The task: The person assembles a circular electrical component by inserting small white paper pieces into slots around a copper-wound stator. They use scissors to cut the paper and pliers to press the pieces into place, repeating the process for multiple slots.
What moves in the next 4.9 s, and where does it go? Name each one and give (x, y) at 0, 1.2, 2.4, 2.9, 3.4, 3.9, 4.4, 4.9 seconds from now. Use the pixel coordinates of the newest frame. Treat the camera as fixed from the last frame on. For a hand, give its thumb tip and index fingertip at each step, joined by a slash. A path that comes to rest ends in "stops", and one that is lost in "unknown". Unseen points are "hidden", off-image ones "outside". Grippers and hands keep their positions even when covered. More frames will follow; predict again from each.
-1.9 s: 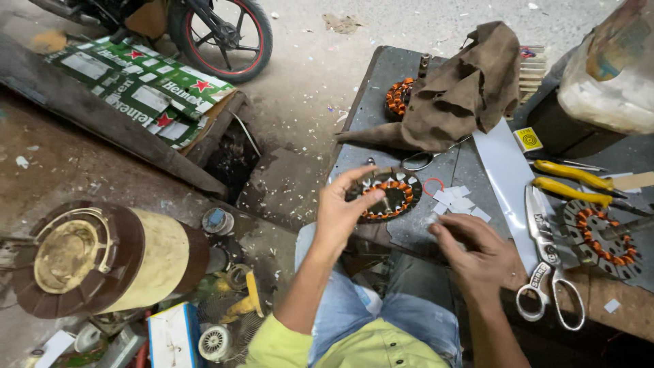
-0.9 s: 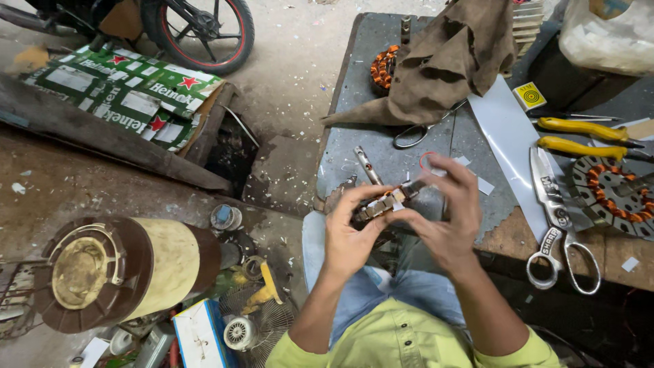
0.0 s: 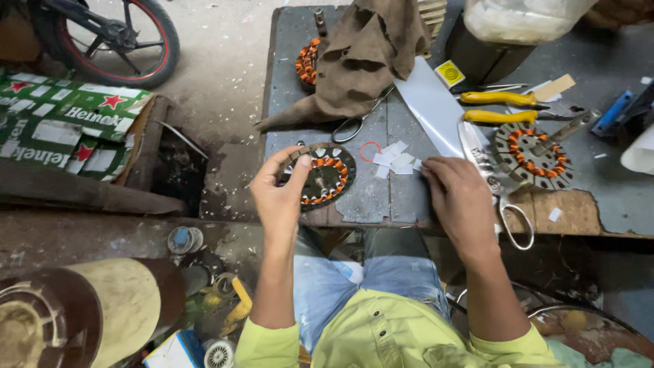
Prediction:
large silver scissors: (490, 182) (490, 184) (422, 217) (454, 188) (466, 167) stops
small white paper piece: (417, 165) (393, 210) (389, 183) (395, 195) (404, 230) (390, 233) (365, 247) (382, 241)
left hand: (306, 159)/(300, 149) (384, 214)/(385, 202) (393, 190)/(388, 168) (392, 200)/(393, 184) (396, 227)/(402, 221) (385, 242)/(383, 230) (357, 250)/(350, 242) (373, 252)/(366, 241)
right hand: (425, 175)/(428, 165) (491, 229)/(499, 189) (412, 267)/(412, 231) (434, 232)/(444, 200) (418, 234)/(422, 197) (406, 243)/(402, 230) (393, 259)/(383, 247) (417, 251)/(404, 237)

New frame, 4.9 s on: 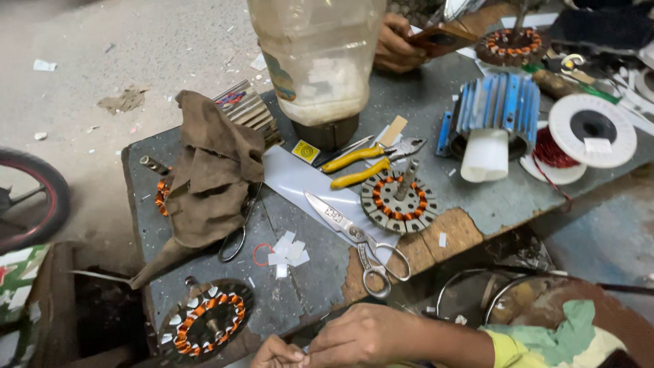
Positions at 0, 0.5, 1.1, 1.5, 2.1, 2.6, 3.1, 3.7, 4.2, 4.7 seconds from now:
copper-wound stator with white paper inserts: (206, 321) (206, 321) (200, 321) (176, 327) (188, 315) (197, 313) (200, 317) (194, 312) stops
large silver scissors: (357, 236) (357, 236) (357, 236) (357, 236) (357, 236) (357, 236) (357, 236) (357, 236) (357, 236) (343, 264)
small white paper piece: (306, 353) (337, 297) (240, 332) (173, 330) (173, 320) hidden hidden hidden hidden hidden
small white paper piece: hidden hidden hidden hidden hidden hidden (281, 263) (308, 295) (299, 294) (290, 289)
left hand: (311, 354)/(299, 347) (177, 362)/(170, 354) (189, 337)/(185, 319) (165, 341)/(174, 313) (170, 330)/(179, 303) (181, 322)/(175, 308) (178, 332)/(170, 319) (301, 331)/(292, 314) (290, 303)/(296, 294) (283, 300)/(285, 286)
right hand: (329, 366)/(311, 359) (353, 304)/(343, 289) (251, 333)/(243, 321) (181, 326)/(174, 318) (184, 318)/(177, 310) (244, 283)/(239, 271) (289, 274)/(290, 264) (329, 277)/(331, 267) (332, 238)/(332, 216) (379, 239)/(380, 202)

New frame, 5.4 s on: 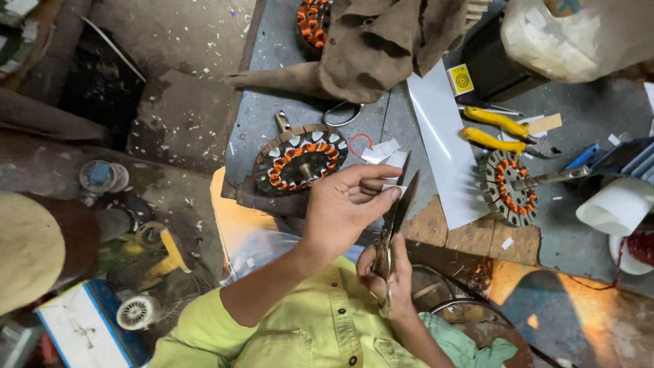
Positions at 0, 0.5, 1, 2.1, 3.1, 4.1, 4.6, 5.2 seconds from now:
copper-wound stator with white paper inserts: (301, 160) (301, 160) (301, 160) (301, 160) (301, 160) (295, 140) (302, 139) (312, 147)
large silver scissors: (388, 233) (385, 233) (453, 183) (446, 178) stops
small white paper piece: (394, 190) (395, 191) (401, 217) (348, 228) hidden (292, 142) (299, 137) hidden
left hand: (394, 194)/(396, 172) (394, 194)/(397, 169) (396, 210)/(401, 204) (344, 222)/(340, 209) (246, 179)/(217, 157) (279, 153)/(286, 129) (281, 149)/(290, 127) (295, 152)/(287, 132)
right hand: (364, 272)/(375, 238) (364, 264)/(377, 237) (432, 216)/(472, 200) (363, 239)/(360, 229) (381, 217)/(383, 200) (301, 144)/(303, 132) (307, 139)/(312, 129) (394, 159)/(395, 147)

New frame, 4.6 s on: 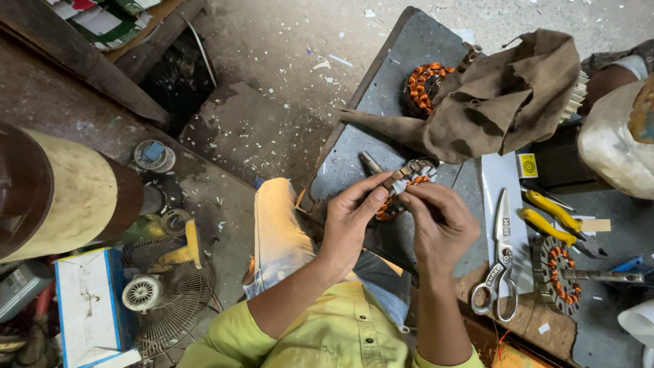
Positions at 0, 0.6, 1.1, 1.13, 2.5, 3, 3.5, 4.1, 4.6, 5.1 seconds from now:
copper-wound stator with white paper inserts: (403, 188) (405, 197) (396, 207) (395, 208) (398, 203) stops
large silver scissors: (503, 256) (503, 256) (503, 256) (503, 256) (532, 282) (432, 310) (453, 291) (448, 282) (517, 269) (516, 266)
small white paper piece: hidden hidden hidden hidden (409, 261) (481, 260) (485, 252) (475, 247) (450, 286) (466, 296)
left hand: (382, 192)/(390, 174) (386, 196)/(382, 177) (357, 207)/(357, 191) (353, 206)/(353, 189) (403, 260)/(408, 251) (481, 264)/(483, 244) (482, 255)/(487, 233) (478, 254)/(481, 230) (454, 275)/(456, 270) (461, 290)/(463, 289)
right hand: (406, 189)/(415, 183) (471, 227)/(476, 217) (448, 238)/(448, 223) (449, 238)/(449, 223) (515, 326)/(568, 298) (440, 310)/(427, 282) (432, 342)/(445, 273) (419, 305)/(419, 303) (480, 289)/(531, 271) (456, 298)/(472, 286)

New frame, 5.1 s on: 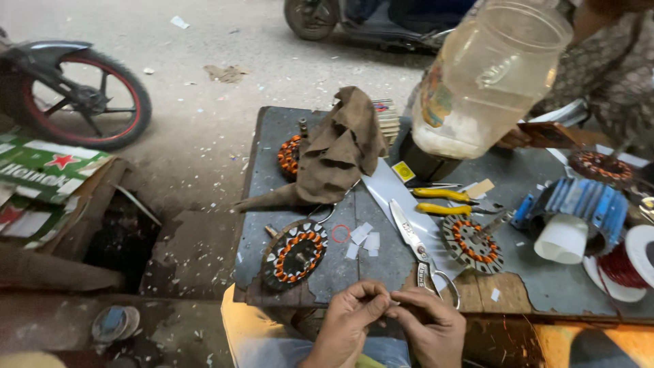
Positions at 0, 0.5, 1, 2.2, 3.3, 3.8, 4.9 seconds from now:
copper-wound stator with white paper inserts: (295, 255) (295, 255) (295, 255) (303, 268) (315, 272) (299, 253) (292, 250)
small white paper piece: (393, 302) (369, 303) (350, 308) (307, 261) (318, 270) hidden hidden
small white paper piece: hidden hidden hidden hidden hidden (364, 248) (340, 306)
left hand: (383, 299)/(386, 297) (363, 314)/(360, 307) (334, 303)/(329, 293) (309, 280)/(301, 255) (319, 285)/(303, 247) (288, 247)/(283, 231) (332, 311)/(332, 300)
right hand: (392, 308)/(397, 290) (380, 308)/(378, 297) (365, 309)/(363, 294) (311, 270)/(315, 262) (322, 273)/(333, 237) (370, 256)/(370, 243) (409, 306)/(415, 281)

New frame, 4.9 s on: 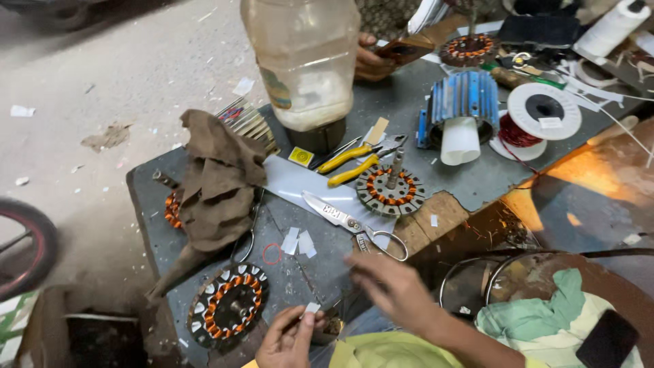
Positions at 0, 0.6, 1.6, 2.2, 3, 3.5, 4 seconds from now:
copper-wound stator with white paper inserts: (230, 305) (230, 305) (230, 305) (230, 305) (230, 305) (230, 305) (218, 298)
large silver scissors: (354, 226) (365, 232) (336, 296) (322, 239) (298, 250) stops
small white paper piece: (313, 308) (308, 283) (294, 281) (323, 284) (314, 295) (308, 303) (270, 298)
left hand: (308, 317)/(302, 308) (303, 291)/(299, 277) (294, 283)/(283, 263) (315, 285)/(319, 277) (311, 300)/(309, 300) (255, 337)/(255, 330) (212, 322)/(204, 305)
right hand: (357, 281)/(349, 257) (389, 254)/(375, 219) (354, 331)/(347, 276) (368, 241)/(344, 212) (321, 267)/(318, 264) (319, 301)/(310, 293) (273, 295)/(267, 288)

